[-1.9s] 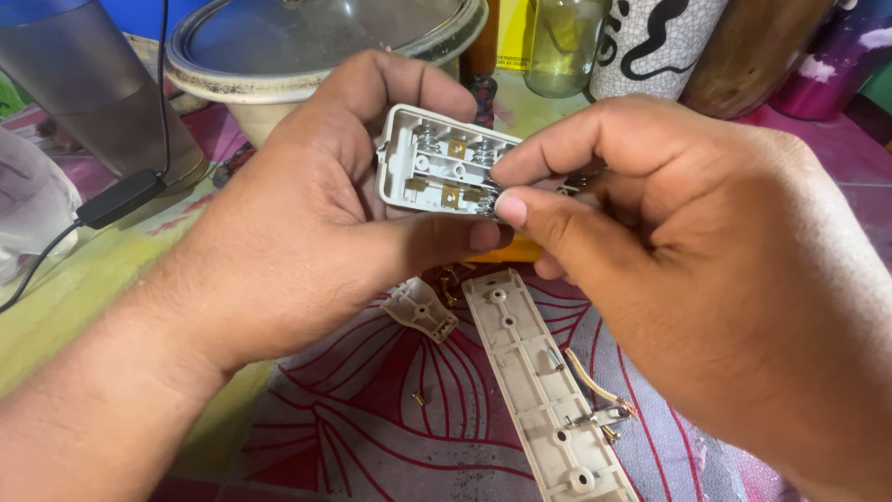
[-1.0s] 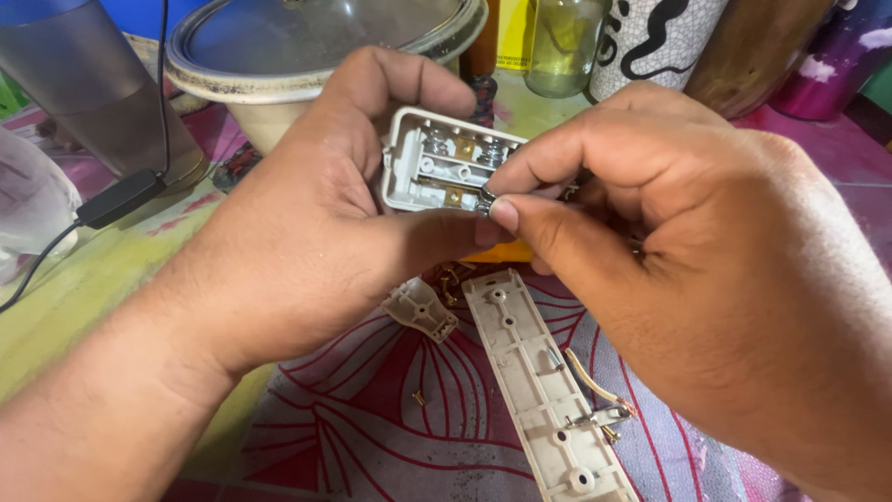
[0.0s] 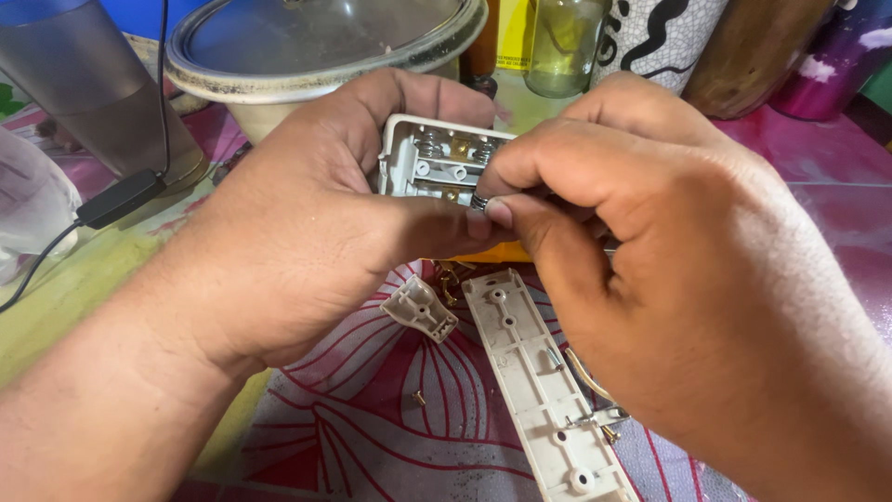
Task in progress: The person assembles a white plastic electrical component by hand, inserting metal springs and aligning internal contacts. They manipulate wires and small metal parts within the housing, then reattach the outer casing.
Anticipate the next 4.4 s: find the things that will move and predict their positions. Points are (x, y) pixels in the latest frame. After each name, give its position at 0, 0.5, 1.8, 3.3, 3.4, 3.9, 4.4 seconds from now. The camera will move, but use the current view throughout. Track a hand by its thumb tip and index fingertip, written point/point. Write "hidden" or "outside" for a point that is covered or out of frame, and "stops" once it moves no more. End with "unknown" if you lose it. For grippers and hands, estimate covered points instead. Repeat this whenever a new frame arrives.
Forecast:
white plastic power strip housing: (463, 167) (467, 155) (467, 185) (469, 187) (469, 187) (472, 183) (475, 181)
small metal coil spring: (479, 204) (488, 187) (494, 205) (492, 212) (493, 212) (491, 209) (500, 202)
left hand: (486, 228)/(481, 122) (498, 217)/(479, 115) (508, 252)/(481, 141) (488, 249)/(491, 134) (490, 251)/(494, 132) (493, 228)/(503, 121) (493, 236)/(497, 130)
right hand: (519, 215)/(505, 190) (539, 197)/(520, 172) (512, 225)/(513, 188) (525, 222)/(514, 202) (530, 218)/(515, 198) (551, 203)/(522, 193) (531, 199)/(532, 170)

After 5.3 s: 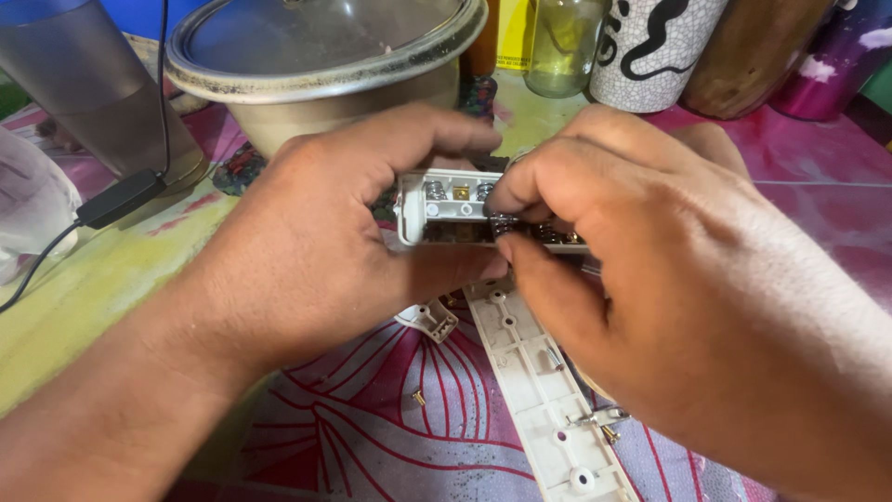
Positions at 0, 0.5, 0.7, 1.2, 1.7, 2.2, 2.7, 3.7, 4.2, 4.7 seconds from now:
white plastic power strip housing: (471, 209) (477, 213) (476, 215) (474, 207) (465, 189) (465, 177) (466, 175) (474, 174) (469, 179) (475, 163)
small metal coil spring: (502, 224) (509, 239) (513, 245) (503, 230) (493, 215) (483, 200) (486, 197) (503, 200) (495, 212) (492, 195)
left hand: (496, 270)/(493, 144) (474, 274)/(488, 144) (466, 272)/(488, 165) (474, 263)/(479, 161) (476, 244)/(477, 143) (502, 234)/(486, 118) (512, 238)/(486, 120) (456, 227)/(460, 117) (485, 243)/(472, 121) (474, 230)/(469, 112)
right hand: (516, 255)/(520, 214) (514, 219)/(493, 177) (551, 199)/(520, 170) (513, 258)/(525, 237) (514, 224)/(534, 214) (514, 217)/(525, 199) (512, 203)/(519, 180) (522, 234)/(525, 188) (515, 233)/(507, 194) (521, 195)/(507, 172)

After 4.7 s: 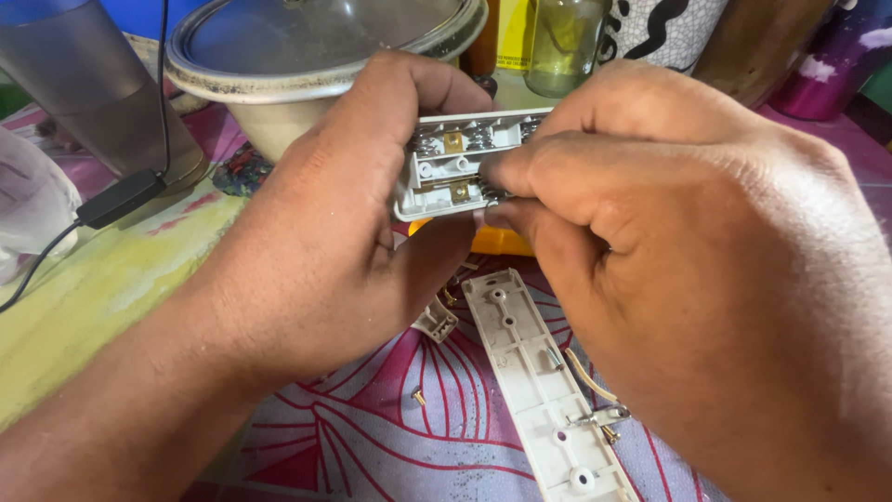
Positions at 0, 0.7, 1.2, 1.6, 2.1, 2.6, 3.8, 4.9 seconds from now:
white plastic power strip housing: (474, 159) (482, 193) (487, 198) (495, 211) (460, 173) (455, 182) (469, 193) (466, 206)
small metal coil spring: (491, 191) (503, 214) (510, 226) (518, 241) (498, 225) (473, 206) (482, 217) (505, 215)
left hand: (473, 227)/(468, 107) (500, 252)/(489, 141) (510, 266)/(500, 147) (505, 273)/(511, 179) (486, 238)/(473, 137) (479, 249)/(471, 155) (491, 254)/(478, 165) (487, 265)/(466, 176)
right hand: (521, 191)/(506, 167) (539, 225)/(540, 209) (536, 240)/(547, 220) (544, 253)/(568, 237) (526, 227)/(527, 227) (498, 248)/(513, 215) (509, 235)/(527, 215) (521, 237)/(527, 210)

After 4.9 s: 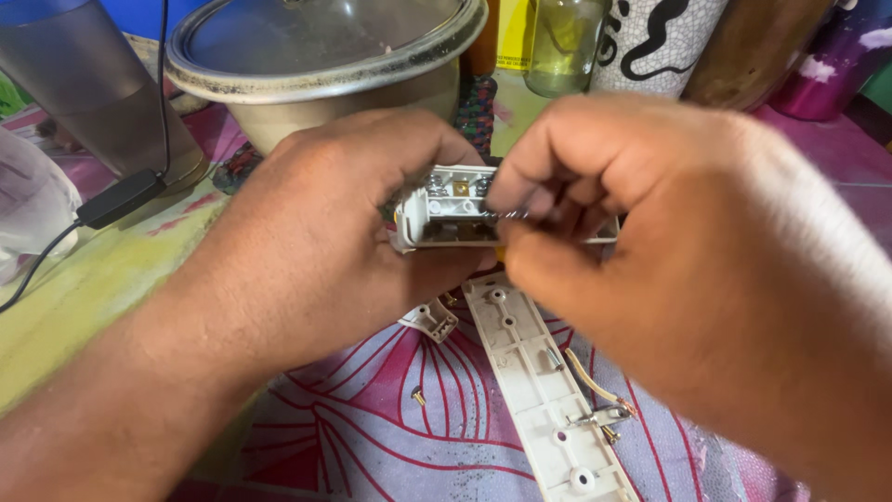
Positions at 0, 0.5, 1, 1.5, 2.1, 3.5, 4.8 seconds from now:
white plastic power strip housing: (468, 206) (470, 206) (472, 208) (468, 195) (476, 158) stops
small metal coil spring: (507, 216) (509, 222) (510, 228) (513, 211) (501, 182) (495, 175) (496, 183)
left hand: (490, 266)/(469, 177) (461, 270)/(465, 171) (471, 274)/(468, 189) (462, 256)/(471, 165) (473, 222)/(465, 130) (466, 205)/(466, 96) (492, 213)/(469, 94)
right hand: (523, 237)/(530, 211) (512, 270)/(529, 235) (504, 264)/(527, 224) (509, 240)/(525, 205) (521, 192)/(522, 172) (534, 181)/(535, 162) (524, 197)/(529, 187)

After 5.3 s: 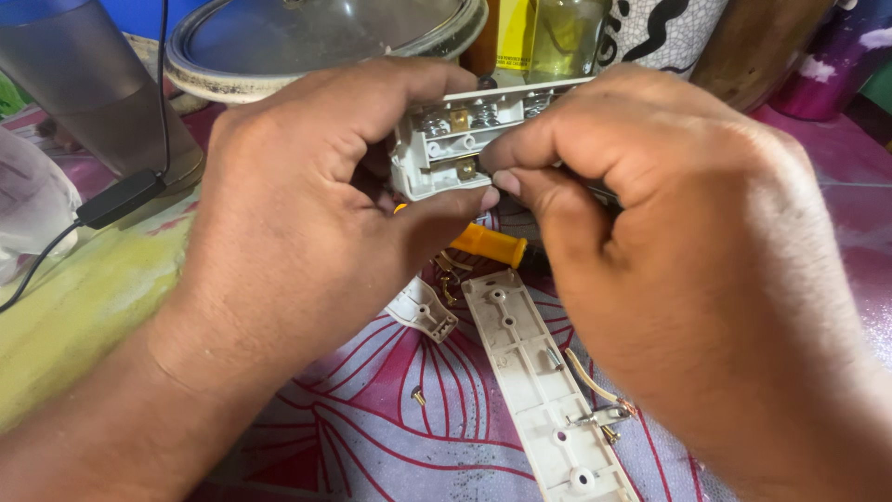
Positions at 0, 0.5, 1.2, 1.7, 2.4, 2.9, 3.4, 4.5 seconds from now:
white plastic power strip housing: (485, 134) (489, 123) (482, 131) (483, 138) (489, 137) (489, 135) (483, 136) (528, 127)
right hand: (545, 173)/(524, 166) (542, 159)/(510, 142) (538, 147)/(511, 132) (520, 167)/(526, 146) (527, 193)/(518, 171) (527, 186)/(516, 171) (527, 173)/(538, 158) (535, 170)/(515, 204)

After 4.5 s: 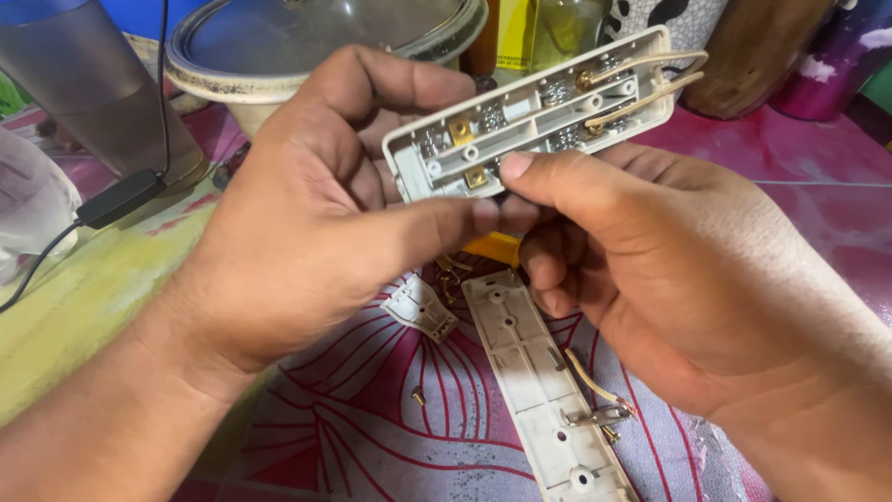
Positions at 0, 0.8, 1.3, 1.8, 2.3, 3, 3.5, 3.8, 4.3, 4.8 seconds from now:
white plastic power strip housing: (530, 128) (522, 131) (522, 139) (546, 139) (508, 125) (510, 147) (514, 145) (514, 146) (514, 149) (542, 155)
small metal coil spring: (496, 169) (486, 180) (496, 180) (524, 187) (478, 176) (483, 208) (490, 205) (491, 204) (480, 209) (498, 219)
left hand: (463, 212)/(459, 95) (464, 184)/(447, 112) (464, 198)/(456, 114) (492, 216)/(489, 127) (442, 185)/(439, 118) (450, 210)/(472, 153) (466, 205)/(489, 138) (464, 206)/(487, 135) (450, 191)/(487, 142) (469, 207)/(503, 124)
right hand: (537, 171)/(516, 205) (527, 184)/(497, 220) (526, 190)/(488, 221) (544, 190)/(502, 191) (540, 181)/(478, 193) (540, 181)/(490, 217) (562, 171)/(524, 208) (559, 176)/(516, 204) (560, 172)/(524, 213) (549, 150)/(517, 159)

